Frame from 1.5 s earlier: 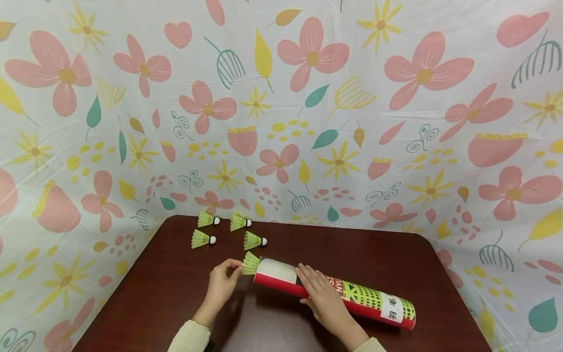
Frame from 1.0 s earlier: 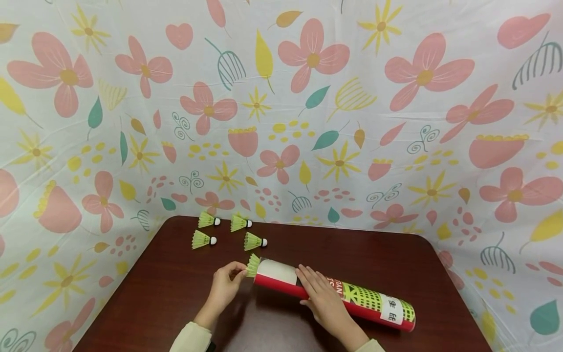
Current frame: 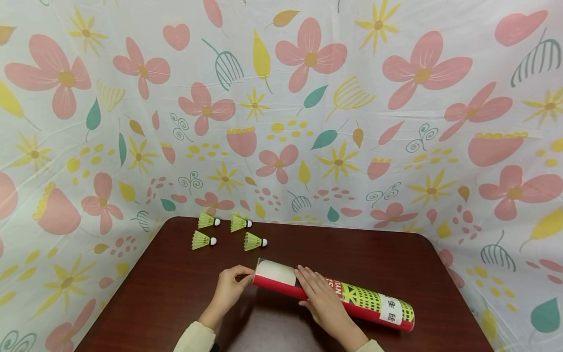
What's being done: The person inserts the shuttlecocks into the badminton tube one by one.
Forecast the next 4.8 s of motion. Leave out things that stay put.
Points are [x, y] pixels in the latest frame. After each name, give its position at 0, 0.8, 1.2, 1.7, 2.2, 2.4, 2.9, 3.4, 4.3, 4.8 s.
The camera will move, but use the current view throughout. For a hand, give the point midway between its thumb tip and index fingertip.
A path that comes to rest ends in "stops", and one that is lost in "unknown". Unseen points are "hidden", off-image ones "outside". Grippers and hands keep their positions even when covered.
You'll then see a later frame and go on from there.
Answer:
red and yellow badminton tube: [333, 294] [337, 292] [339, 292] stops
yellow shuttlecock: [254, 242] [254, 242] [254, 242] [256, 242] [256, 246] [256, 247] [255, 247] [254, 251] [260, 259] [260, 261]
left hand: [265, 276] [260, 269] [255, 252] [258, 243] [257, 251] [256, 251] [253, 252] [250, 257] [262, 266] [264, 269]

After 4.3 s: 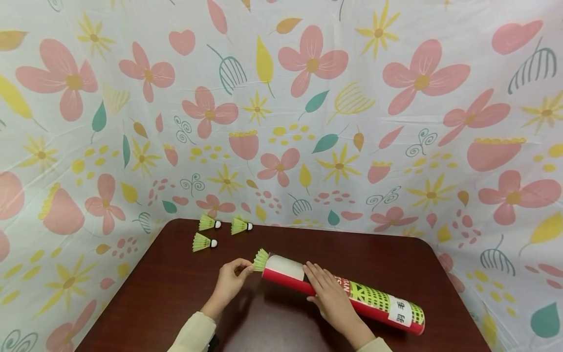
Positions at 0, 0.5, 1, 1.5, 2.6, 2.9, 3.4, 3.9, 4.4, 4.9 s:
left hand: [263, 268] [265, 271] [269, 273] [271, 273] [219, 249] [202, 245] [201, 243] [205, 250] [206, 251] [209, 252]

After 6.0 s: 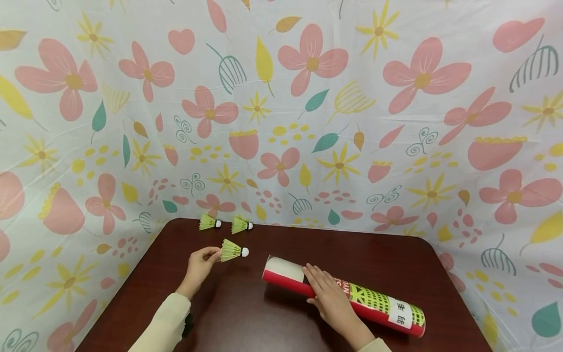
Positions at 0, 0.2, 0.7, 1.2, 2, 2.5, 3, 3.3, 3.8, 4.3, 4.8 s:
yellow shuttlecock: [233, 251] [238, 252] [250, 257] [257, 265] [260, 267] [261, 268] hidden hidden hidden hidden hidden
left hand: [231, 252] [235, 253] [247, 259] [258, 267] [265, 270] [270, 270] [271, 274] [271, 273] [261, 262] [249, 245] [242, 236]

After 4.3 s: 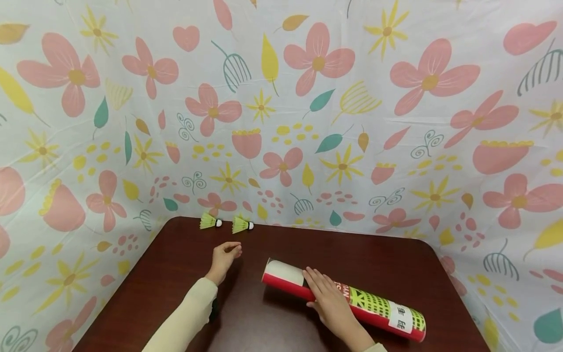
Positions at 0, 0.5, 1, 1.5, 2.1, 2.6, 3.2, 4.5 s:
yellow shuttlecock: [242, 225] [242, 225] [242, 225] [245, 225] [247, 230] [247, 232] [249, 236] [252, 255]
left hand: [250, 244] [243, 236] [241, 226] [248, 227] [252, 234] [248, 233] [248, 239] [250, 258]

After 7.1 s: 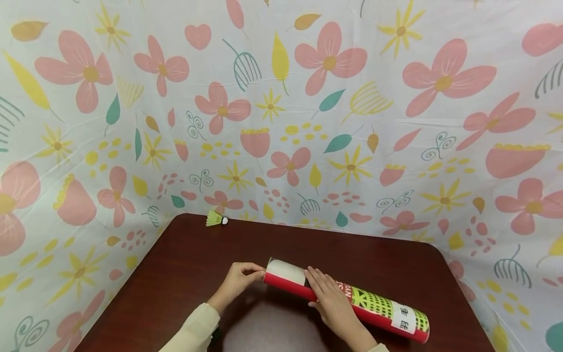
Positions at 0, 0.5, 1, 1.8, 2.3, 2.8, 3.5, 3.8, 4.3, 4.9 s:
yellow shuttlecock: [216, 219] [216, 219] [216, 219] [216, 219] [217, 218] [222, 223] [226, 231] [228, 237] [235, 244] [249, 257]
left hand: [274, 273] [260, 261] [238, 238] [218, 225] [214, 218] [225, 227] [227, 235] [228, 240] [234, 249] [246, 261]

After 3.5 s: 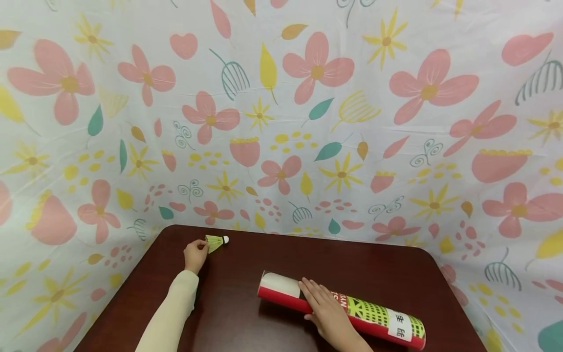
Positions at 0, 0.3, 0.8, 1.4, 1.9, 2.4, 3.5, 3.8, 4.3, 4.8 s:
yellow shuttlecock: [216, 242] [218, 248] [226, 256] [240, 270] [248, 277] [253, 281] [259, 280] hidden hidden hidden
left hand: [218, 245] [219, 251] [225, 260] [237, 272] [246, 279] [254, 285] [266, 291] [267, 292] [258, 287] [248, 290]
right hand: [311, 301] [310, 303] [312, 303] [310, 301] [308, 300] [308, 300] [309, 302] [309, 302] [310, 298] [320, 283]

